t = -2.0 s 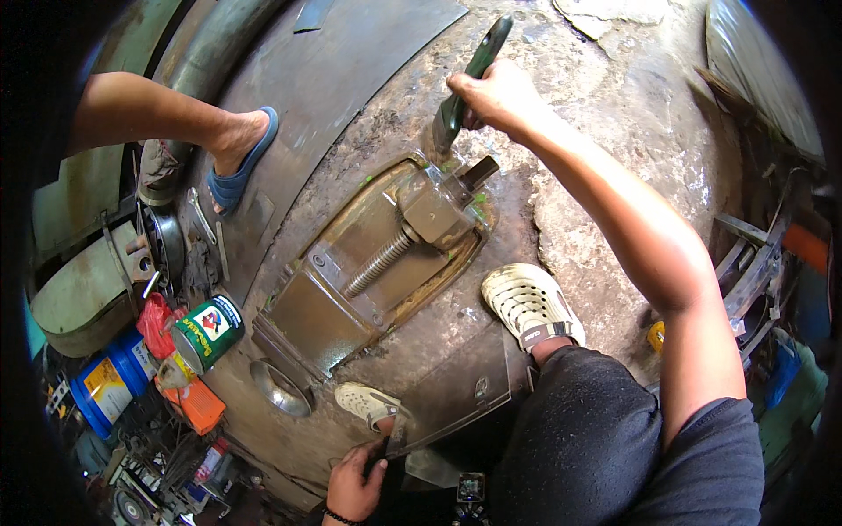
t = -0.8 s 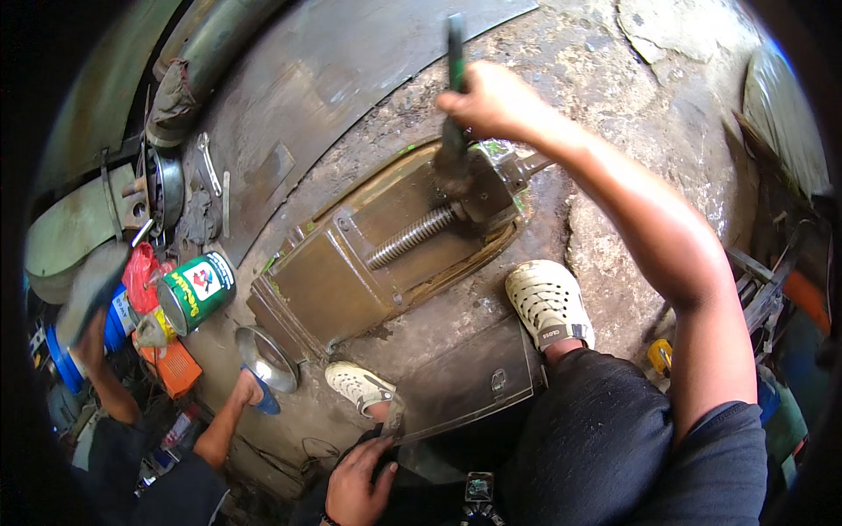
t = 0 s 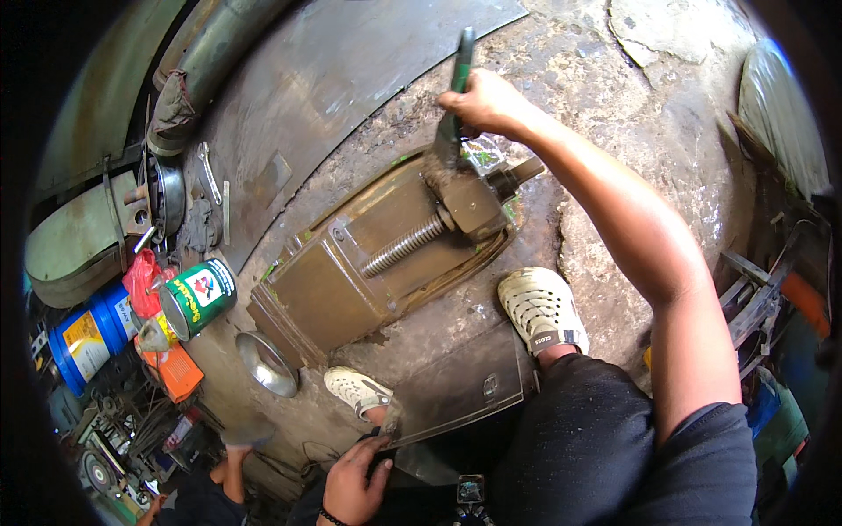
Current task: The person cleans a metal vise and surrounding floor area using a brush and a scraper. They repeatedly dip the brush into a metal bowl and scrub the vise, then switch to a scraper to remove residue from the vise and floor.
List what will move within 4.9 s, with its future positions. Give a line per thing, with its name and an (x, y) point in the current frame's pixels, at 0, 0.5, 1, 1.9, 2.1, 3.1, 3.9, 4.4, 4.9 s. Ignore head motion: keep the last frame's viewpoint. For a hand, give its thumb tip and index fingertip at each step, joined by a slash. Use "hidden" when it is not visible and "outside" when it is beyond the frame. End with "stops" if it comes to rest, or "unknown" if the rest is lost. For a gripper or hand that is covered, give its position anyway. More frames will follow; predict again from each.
green-handled paint brush: (453, 108) (541, 143) (551, 186) (564, 194) (558, 204) (571, 197) (581, 209) (488, 302) (395, 373)
left hand: (392, 463)/(386, 441) (367, 445)/(363, 433) (293, 443)/(290, 428) (255, 451)/(248, 438) (261, 452)/(256, 440) (273, 463)/(272, 451) (281, 463)/(279, 451) (287, 472)/(283, 457) (298, 492)/(289, 476)
right hand: (441, 94)/(457, 108) (528, 142)/(526, 148) (542, 173)/(538, 180) (552, 194)/(548, 189) (552, 208)/(554, 200) (561, 201)/(563, 191) (567, 212)/(567, 199) (494, 302)/(487, 297) (399, 365)/(395, 360)

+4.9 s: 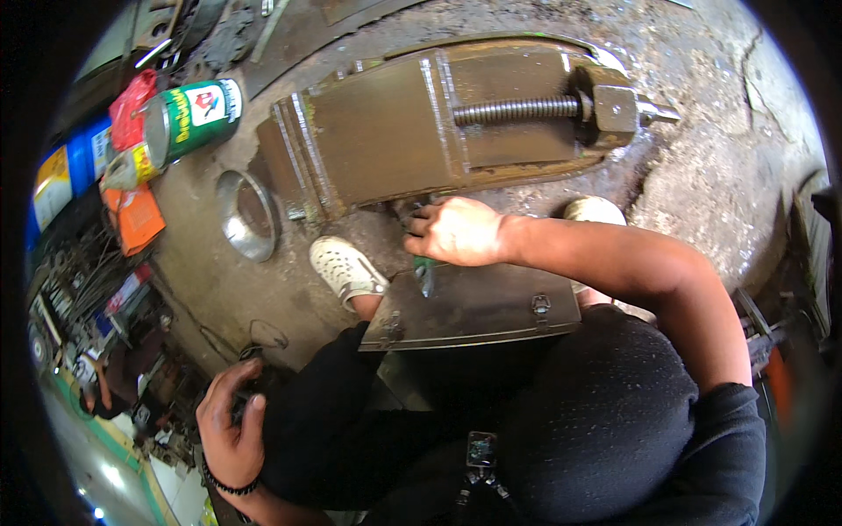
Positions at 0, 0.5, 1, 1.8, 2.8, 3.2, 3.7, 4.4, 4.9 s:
green-handled paint brush: (421, 258) (588, 195) (644, 166) (656, 64) (555, 33) (405, 18) (288, 45) outside hidden
left hand: (261, 396)/(251, 369) (241, 371)/(234, 337) (253, 339)/(250, 303) (263, 342)/(259, 307) (257, 354)/(249, 309) (268, 390)/(256, 334) (203, 353)/(207, 320) (170, 359)/(164, 344) (188, 267)/(177, 226)
right hand: (431, 249)/(425, 242) (601, 209)/(588, 191) (639, 168)/(641, 161) (655, 56)/(656, 55) (565, 34)/(563, 31) (412, 30)/(409, 19) (286, 57)/(290, 50) outside unknown

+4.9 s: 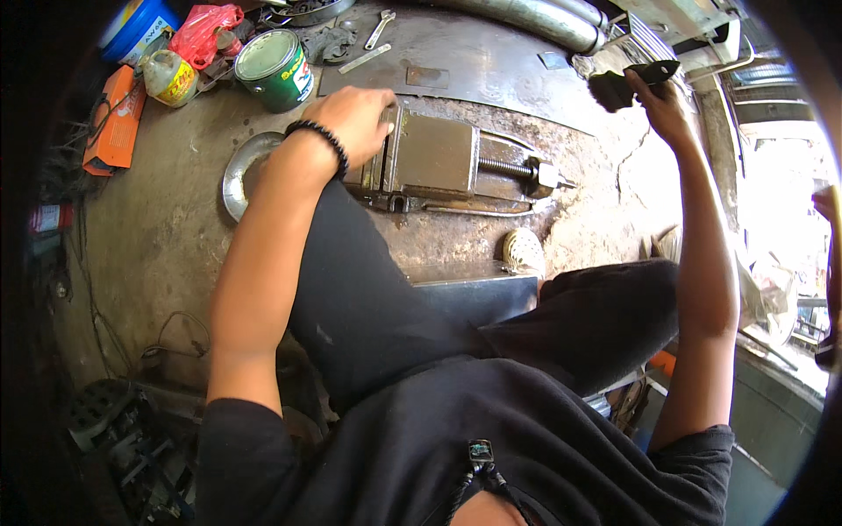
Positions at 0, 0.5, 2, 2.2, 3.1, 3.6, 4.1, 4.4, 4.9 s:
green-handled paint brush: (631, 82) (721, 165) (518, 119) (498, 108) (473, 99) (483, 99) (463, 91) (491, 105) (420, 83)
left hand: (385, 122)/(384, 102) (438, 91)/(440, 81) (408, 94)/(397, 89) (412, 90)/(396, 86) (416, 88)/(405, 77) (415, 86)/(406, 75) (416, 89)/(405, 73) (414, 87)/(404, 73) (409, 96)/(399, 73)
right hand: (626, 74)/(628, 78) (733, 157)/(728, 154) (525, 101)/(521, 110) (505, 89)/(501, 101) (477, 81)/(479, 93) (483, 84)/(486, 95) (464, 81)/(468, 89) (486, 94)/(492, 103) (419, 71)/(421, 79)

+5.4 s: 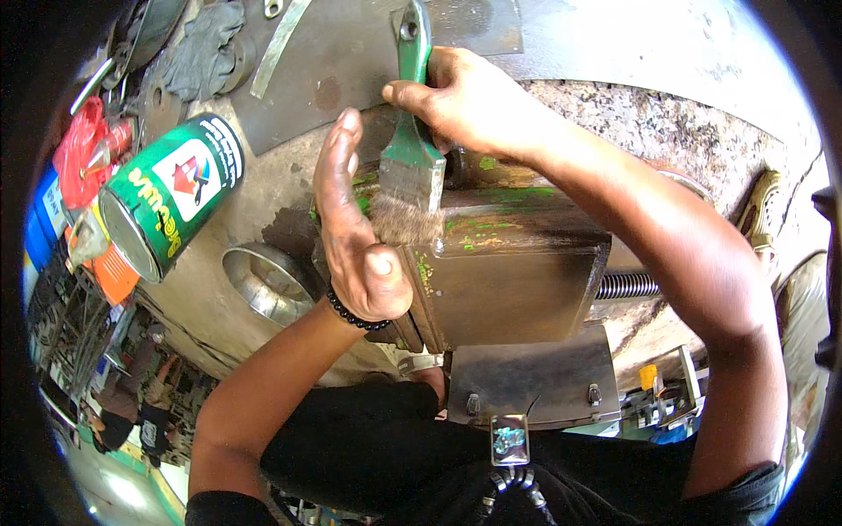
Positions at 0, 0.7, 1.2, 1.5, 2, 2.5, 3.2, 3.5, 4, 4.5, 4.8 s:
green-handled paint brush: (413, 129) (362, 128) (594, 123) (419, 120) (470, 106) (678, 134) (600, 158) (561, 124) (582, 131) (593, 200) (670, 192)
left hand: (377, 269)/(326, 123) (383, 281)/(330, 131) (405, 277)/(357, 136) (386, 266)/(345, 135) (393, 255)/(350, 132) (396, 253)/(357, 135) (405, 254)/(367, 134) (412, 253)/(376, 136) (413, 233)/(383, 133) (431, 228)/(397, 136) (447, 209)/(407, 125)
right hand: (382, 82)/(414, 86) (346, 100)/(379, 92) (554, 80)/(561, 80) (398, 105)/(423, 97) (450, 109)/(470, 97) (675, 106)/(661, 86) (607, 172)/(603, 157) (578, 149)/(576, 132) (578, 142)/(583, 123) (600, 213)/(598, 192) (680, 200)/(682, 188)

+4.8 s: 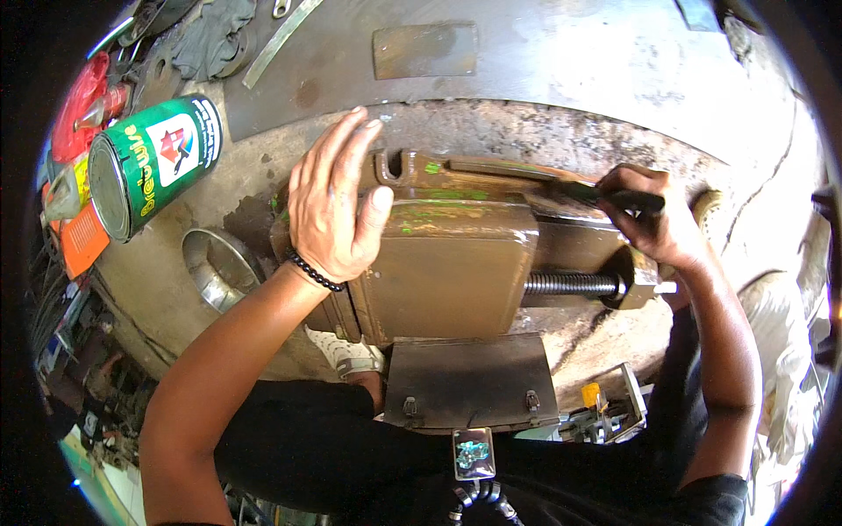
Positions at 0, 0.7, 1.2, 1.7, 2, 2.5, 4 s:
green-handled paint brush: (599, 197) (580, 175) (590, 178) (611, 192) (639, 186) (654, 224) (645, 239)
left hand: (392, 190)/(370, 121) (369, 182)/(335, 116) (363, 192)/(339, 123) (360, 194)/(337, 126) (361, 191)/(342, 125) (371, 185)/(350, 121) (391, 184)/(362, 118)
right hand: (607, 204)/(610, 194) (582, 190)/(580, 182) (586, 187)/(589, 186) (609, 198)/(607, 189) (636, 197)/(634, 180) (653, 235)/(654, 220) (641, 259)/(639, 232)

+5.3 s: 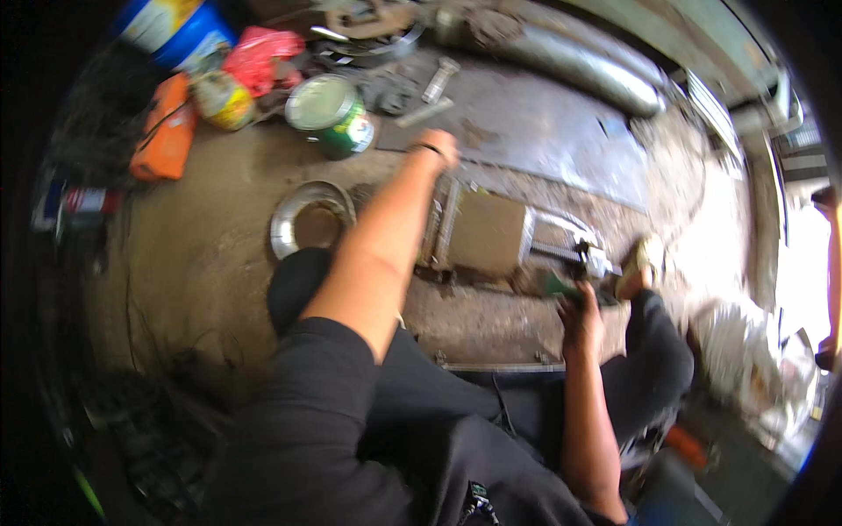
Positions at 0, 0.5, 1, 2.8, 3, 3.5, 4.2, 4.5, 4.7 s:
green-handled paint brush: (559, 287) (495, 244) (511, 243) stops
flat metal scraper strip: (424, 113) (417, 116) (417, 118) (686, 278) (665, 287) (642, 279) (715, 227) (651, 297) (616, 322)
left hand: (455, 155)/(446, 150) (405, 137)/(393, 134) (395, 133)/(382, 128) (693, 273)/(702, 253) (608, 209)/(608, 192) (607, 219)/(620, 209) (497, 246)/(487, 226) (462, 227)/(454, 216) (461, 252)/(451, 242)
right hand: (590, 285)/(577, 286) (522, 273)/(518, 272) (518, 273)/(513, 279) (682, 330)/(684, 304) (666, 324)/(657, 320) (643, 311)/(631, 314) (717, 279)/(714, 256) (664, 316)/(663, 295) (628, 335)/(623, 315)

